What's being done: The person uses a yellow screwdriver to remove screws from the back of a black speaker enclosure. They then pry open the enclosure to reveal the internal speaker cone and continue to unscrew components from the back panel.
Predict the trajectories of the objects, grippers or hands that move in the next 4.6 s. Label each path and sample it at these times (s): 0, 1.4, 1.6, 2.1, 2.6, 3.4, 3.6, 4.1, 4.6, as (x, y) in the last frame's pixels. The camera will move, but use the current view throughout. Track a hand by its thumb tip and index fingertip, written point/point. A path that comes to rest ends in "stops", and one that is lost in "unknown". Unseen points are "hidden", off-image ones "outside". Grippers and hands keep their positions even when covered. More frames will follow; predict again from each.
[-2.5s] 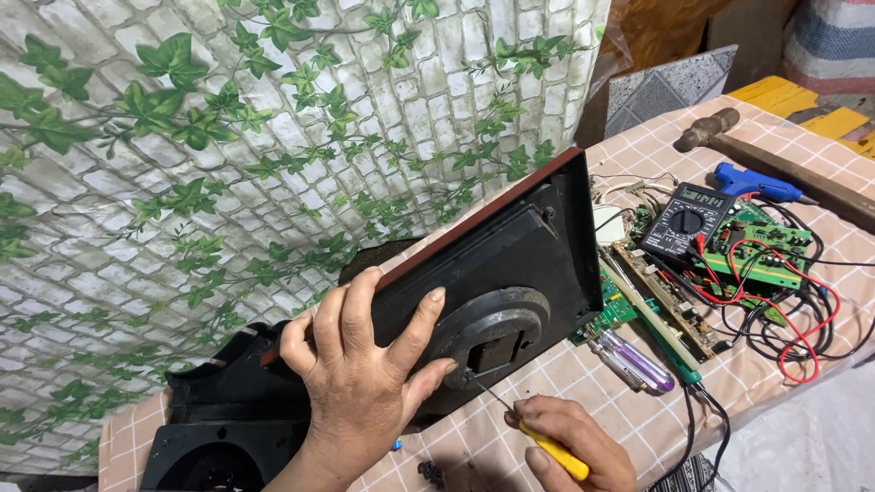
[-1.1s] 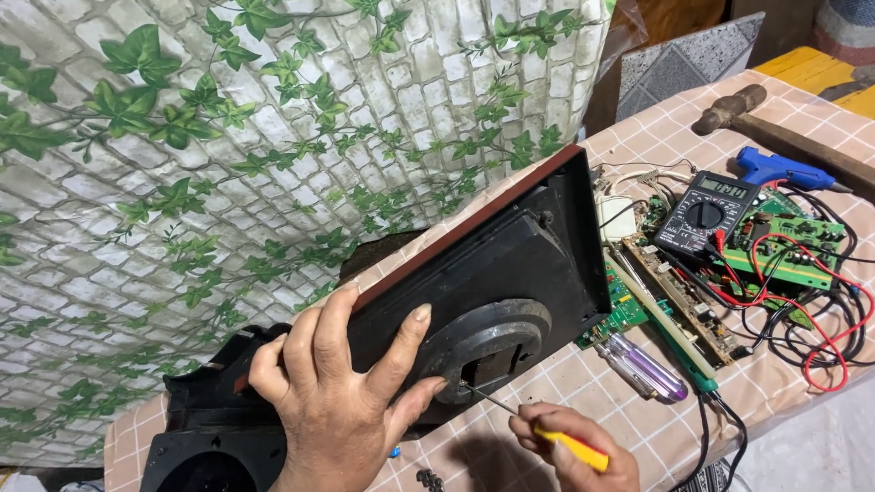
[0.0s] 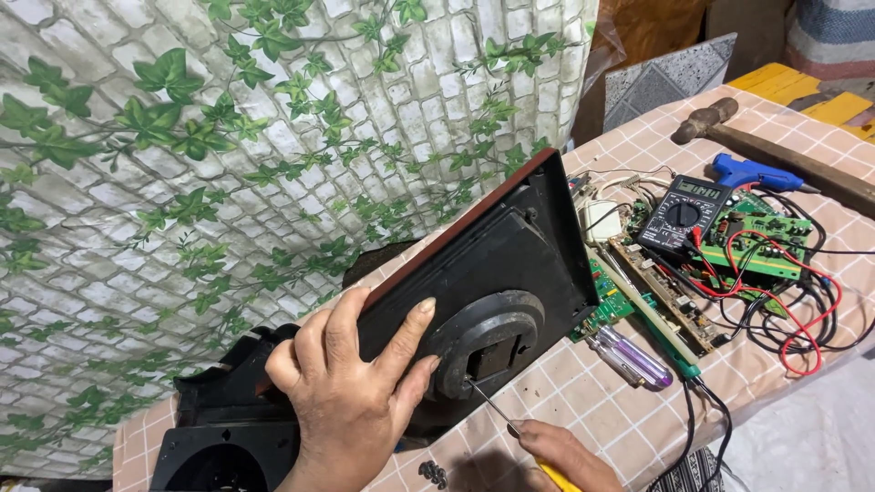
black plastic panel with red-brown edge: (446, 298) (451, 293) (451, 292) (448, 294) (447, 293) (445, 293) (444, 294) (441, 309) (437, 313)
yellow screwdriver: (537, 458) (481, 365) (479, 364) (478, 362) (475, 360) (468, 349) (464, 343) (458, 336) (463, 344)
left hand: (435, 349)/(426, 304) (436, 347)/(427, 301) (436, 347)/(428, 302) (434, 348)/(426, 303) (430, 351)/(425, 303) (420, 348)/(425, 299) (417, 355)/(424, 298) (412, 363)/(420, 348) (408, 364)/(419, 352)
right hand: (524, 470)/(512, 436) (447, 375)/(482, 364) (444, 374)/(481, 363) (444, 370)/(480, 361) (441, 367)/(480, 360) (433, 362)/(477, 352) (430, 359)/(478, 348) (426, 355)/(472, 343) (425, 364)/(477, 353)

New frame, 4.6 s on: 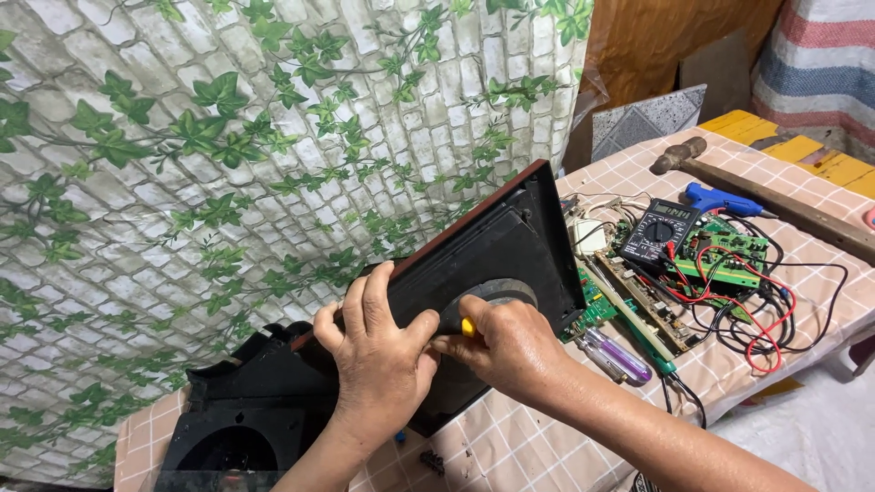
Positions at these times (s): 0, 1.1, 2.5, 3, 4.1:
left hand: (419, 341)/(430, 328) (426, 339)/(427, 330) (449, 345)/(442, 318) (469, 330)/(446, 327) (449, 326)/(442, 330)
right hand: (432, 345)/(478, 337) (443, 346)/(482, 340) (442, 337)/(481, 332) (481, 347)/(475, 328) (476, 340)/(465, 306)

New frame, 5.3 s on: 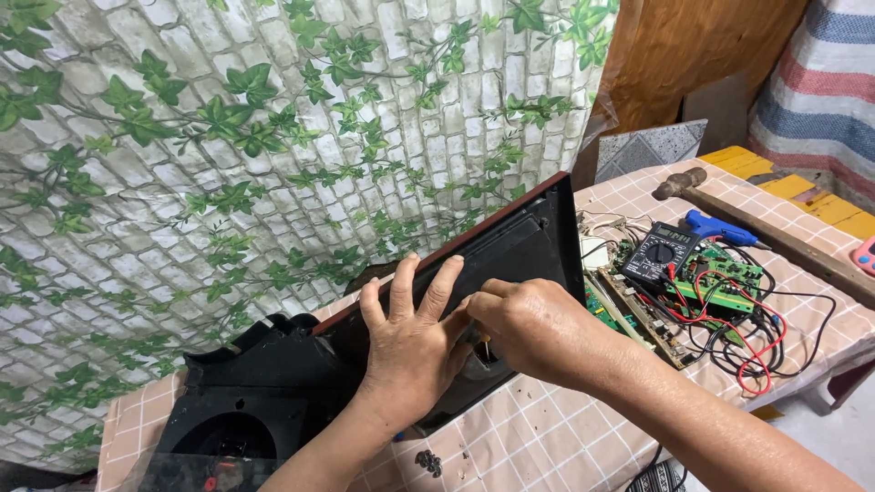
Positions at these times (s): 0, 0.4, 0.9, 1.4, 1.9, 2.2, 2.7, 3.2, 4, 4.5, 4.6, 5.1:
black plastic panel with red-brown edge: (462, 295) (461, 296) (458, 298) (459, 298) (460, 297) (460, 297) (460, 297) (458, 290) (475, 311) (481, 332) stops
yellow screwdriver: (481, 332) (480, 333) (478, 336) (479, 332) (479, 330) (479, 330) (479, 326) (478, 328) (538, 321) (526, 369) (528, 367) (517, 370)
left hand: (482, 328)/(473, 301) (468, 335)/(469, 311) (475, 329)/(473, 304) (474, 331)/(470, 305) (479, 332)/(470, 306) (476, 335)/(474, 300) (472, 330)/(470, 304) (461, 337)/(469, 296) (473, 269)/(477, 254) (484, 340)/(510, 288) (470, 361)/(511, 314) (443, 342)/(498, 325)
right hand: (489, 328)/(481, 323) (482, 315)/(489, 318) (477, 315)/(481, 312) (485, 326)/(476, 322) (488, 334)/(469, 319) (489, 338)/(474, 322) (491, 333)/(468, 317) (480, 336)/(470, 316) (533, 330)/(525, 312) (524, 373)/(516, 357) (526, 370)/(519, 354) (516, 371)/(508, 360)

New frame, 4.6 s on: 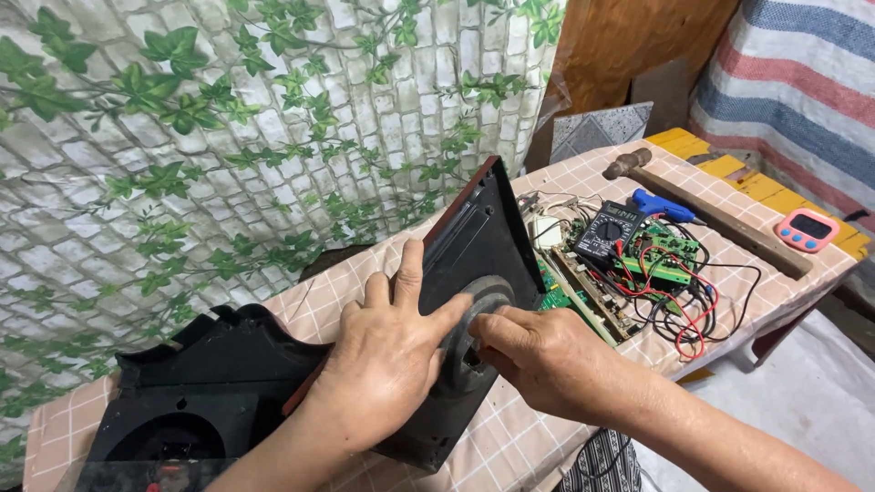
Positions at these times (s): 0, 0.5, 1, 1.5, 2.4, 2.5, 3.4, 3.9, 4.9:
left hand: (426, 345)/(466, 295) (398, 326)/(454, 306) (436, 326)/(453, 310) (421, 331)/(462, 311) (399, 335)/(456, 306) (400, 334)/(447, 313) (409, 337)/(449, 313) (410, 337)/(455, 311) (411, 333)/(447, 322)
right hand: (481, 350)/(474, 335) (471, 352)/(464, 342) (473, 358)/(469, 349) (475, 357)/(466, 343) (465, 354)/(454, 342) (469, 353)/(466, 340) (470, 351)/(444, 330) (464, 347)/(448, 332) (466, 344)/(481, 346)

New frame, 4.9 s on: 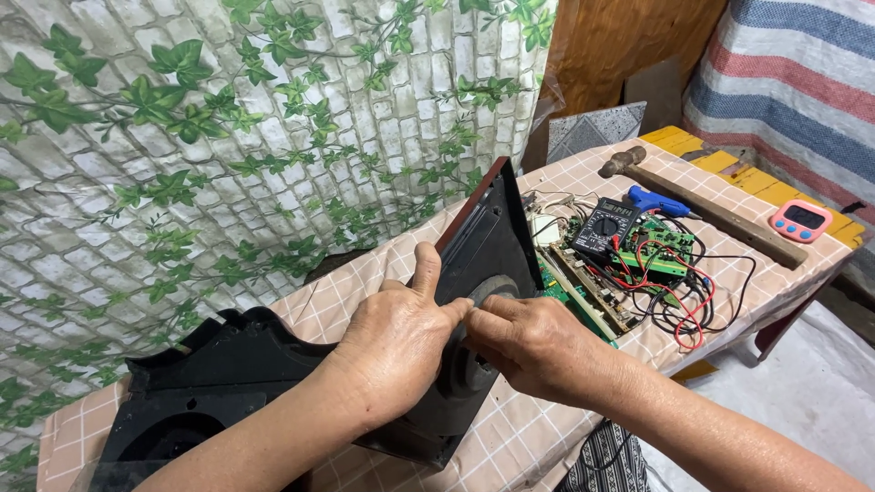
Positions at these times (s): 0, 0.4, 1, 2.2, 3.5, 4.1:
yellow screwdriver: (481, 342) (481, 341) (481, 338) (487, 342) (527, 355) (516, 352)
left hand: (416, 329)/(451, 318) (419, 330)/(454, 317) (448, 342)/(456, 322) (448, 352)/(457, 309) (470, 349)/(480, 315) (453, 354)/(473, 313)
right hand: (470, 337)/(484, 338) (469, 343)/(480, 335) (474, 341)/(489, 335) (472, 338)/(501, 333) (516, 368)/(507, 350) (503, 365)/(498, 351)

